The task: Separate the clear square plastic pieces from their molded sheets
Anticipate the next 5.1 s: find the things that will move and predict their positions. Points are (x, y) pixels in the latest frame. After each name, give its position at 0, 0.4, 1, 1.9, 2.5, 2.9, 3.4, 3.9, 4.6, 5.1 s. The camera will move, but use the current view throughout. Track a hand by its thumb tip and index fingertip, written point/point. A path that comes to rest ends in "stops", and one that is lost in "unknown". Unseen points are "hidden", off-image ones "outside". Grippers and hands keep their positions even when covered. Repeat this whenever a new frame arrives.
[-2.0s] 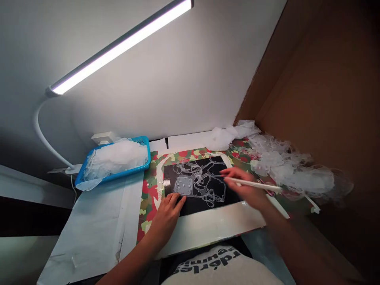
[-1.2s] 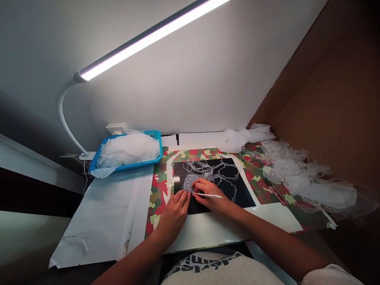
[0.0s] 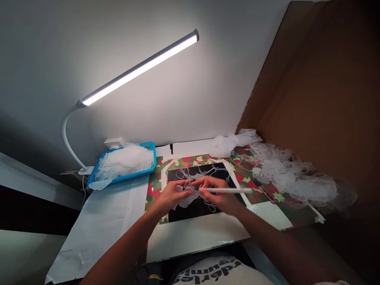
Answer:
white pen-shaped craft knife: (227, 191) (214, 182) (232, 175) (334, 170) (308, 153) (292, 142) hidden hidden (239, 145) (239, 107)
stringy clear plastic sheet scrap: (201, 180) (203, 190) (208, 189) hidden hidden hidden hidden hidden hidden hidden
clear square plastic piece: (187, 197) (190, 192) (188, 192) (182, 188) (135, 157) hidden hidden hidden hidden hidden
clear molded sheet of squares: (223, 146) (223, 146) (223, 146) (223, 146) (223, 146) (223, 146) (224, 143) (208, 179) (201, 154) (201, 130)
left hand: (194, 192)/(196, 186) (194, 195)/(197, 182) (191, 184)/(190, 186) (179, 180)/(179, 181) (149, 154)/(141, 145) (134, 153)/(132, 144) (170, 163)/(172, 161) (197, 162)/(197, 164) (166, 146)/(162, 149) (165, 113)/(164, 120)
right hand: (201, 192)/(204, 198) (197, 190)/(199, 193) (209, 173)/(213, 178) (314, 158)/(316, 155) unknown

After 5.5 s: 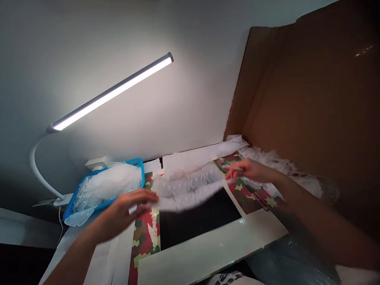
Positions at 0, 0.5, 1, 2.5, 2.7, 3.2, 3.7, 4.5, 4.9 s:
white pen-shaped craft knife: (219, 143) (218, 169) (217, 191) (219, 216) (262, 178) (236, 184) (231, 190) (249, 160) (260, 152)
clear molded sheet of squares: (190, 188) (194, 206) (192, 206) (193, 220) (195, 221) (195, 228) stops
stack of clear square plastic pieces: hidden hidden hidden hidden hidden (215, 186) (215, 186) (223, 169) (232, 160)
left hand: (148, 209)/(155, 205) (174, 170)/(172, 169) (176, 216)/(176, 199) (171, 222)/(172, 217) (195, 202)/(196, 194) (213, 211)/(217, 195) (214, 211)/(217, 198) (215, 212)/(216, 198) (223, 199)/(224, 186)
right hand: (232, 174)/(234, 178) (202, 166)/(204, 165) (220, 196)/(218, 188) (224, 224)/(228, 225) (242, 173)/(234, 187) (221, 187)/(222, 189) (218, 193)/(221, 197) (231, 163)/(238, 166) (236, 155)/(246, 157)

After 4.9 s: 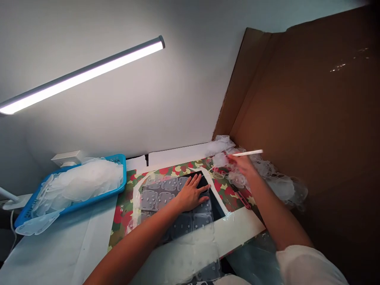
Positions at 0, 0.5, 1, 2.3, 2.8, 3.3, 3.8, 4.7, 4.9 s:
white pen-shaped craft knife: (246, 154) (215, 167) (198, 187) hidden (180, 186) (180, 192) (216, 144) (163, 184) (165, 189)
stack of clear square plastic pieces: (220, 160) (199, 167) (183, 184) hidden (166, 182) (166, 184) (204, 146) (148, 181) (151, 181)
left hand: (209, 199)/(211, 186) (187, 201)/(186, 191) (183, 210)/(185, 196) (180, 210)/(184, 197) (168, 211)/(167, 194) (167, 211)/(168, 194) (167, 211)/(168, 196) (157, 210)/(154, 197) (158, 209)/(155, 198)
right hand: (224, 156)/(233, 158) (201, 167)/(203, 171) (186, 192)/(190, 195) unknown

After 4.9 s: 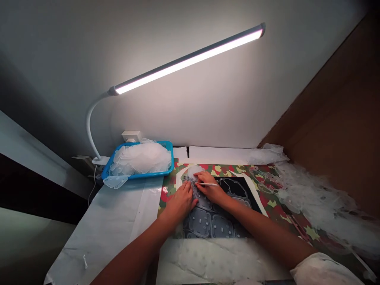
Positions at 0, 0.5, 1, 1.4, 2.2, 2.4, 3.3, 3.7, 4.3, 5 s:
white pen-shaped craft knife: (206, 184) (206, 173) (249, 140) (235, 157) (276, 181) (280, 182) (303, 194) (276, 191) (266, 196) (275, 200)
stack of clear square plastic pieces: (194, 172) (192, 170) (222, 149) (207, 165) (227, 188) (230, 192) (238, 201) (235, 200) (234, 205) (230, 201)
left hand: (196, 199)/(193, 188) (196, 200)/(194, 192) (199, 194)/(193, 193) (206, 174)/(204, 178) (215, 175)/(211, 187) (222, 182)/(217, 191) (232, 207)/(235, 195) (241, 218)/(237, 195) (239, 209)/(235, 198) (230, 199)/(227, 197)
right hand: (195, 183)/(196, 187) (202, 163)/(207, 165) (227, 144)/(236, 147) (219, 156)/(226, 161) (246, 182)/(252, 186) (249, 184)/(255, 189) (259, 193)/(268, 201) (249, 191)/(255, 197) (246, 197)/(251, 203) (249, 198)/(253, 207)

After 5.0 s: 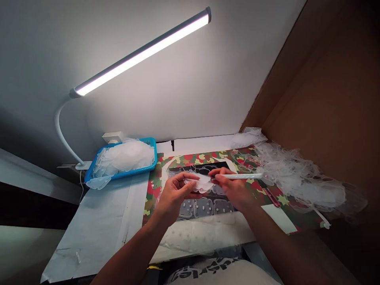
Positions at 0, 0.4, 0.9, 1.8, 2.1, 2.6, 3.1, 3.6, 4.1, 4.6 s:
white pen-shaped craft knife: (239, 177) (240, 181) (285, 173) (230, 170) (235, 166) (253, 169) (247, 176) (251, 179) (254, 181) (249, 188)
stack of clear square plastic pieces: (201, 183) (197, 185) (235, 162) hidden hidden hidden hidden hidden hidden hidden
clear square plastic piece: hidden hidden (186, 180) (191, 174) (188, 150) (199, 158) (207, 176) (208, 180) (209, 182) hidden
left hand: (198, 181)/(198, 180) (198, 180)/(198, 179) (150, 158)/(152, 147) (188, 175)/(188, 176) (183, 148)/(184, 152) (195, 154)/(195, 155) (193, 167)/(204, 164) (183, 163)/(206, 166) (185, 164)/(207, 168) (209, 202)/(224, 193)
right hand: (218, 178)/(223, 185) (210, 184)/(217, 192) (253, 163)/(257, 168) (215, 174)/(218, 176) (220, 168)/(223, 170) (232, 167)/(232, 171) (226, 175)/(229, 182) (230, 179)/(232, 185) (232, 181)/(233, 187) (230, 189)/(235, 193)

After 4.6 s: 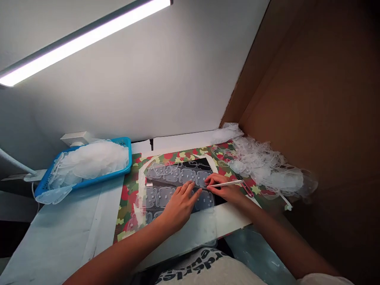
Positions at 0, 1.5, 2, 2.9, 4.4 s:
white pen-shaped craft knife: (225, 184) (224, 163) (220, 158) (204, 183) (208, 158)
clear square plastic piece: (204, 178) (200, 182) (209, 206) hidden hidden
clear square plastic piece: (188, 176) (188, 176) (188, 176) (188, 176) (185, 184)
left hand: (188, 202)/(203, 191) (201, 176)/(199, 177) (202, 210)/(202, 216) (183, 196)/(186, 186) (186, 177)/(184, 178)
right hand: (208, 187)/(213, 190) (208, 170)/(213, 172) (208, 164)/(212, 166) (191, 184)/(194, 188) (197, 165)/(203, 168)

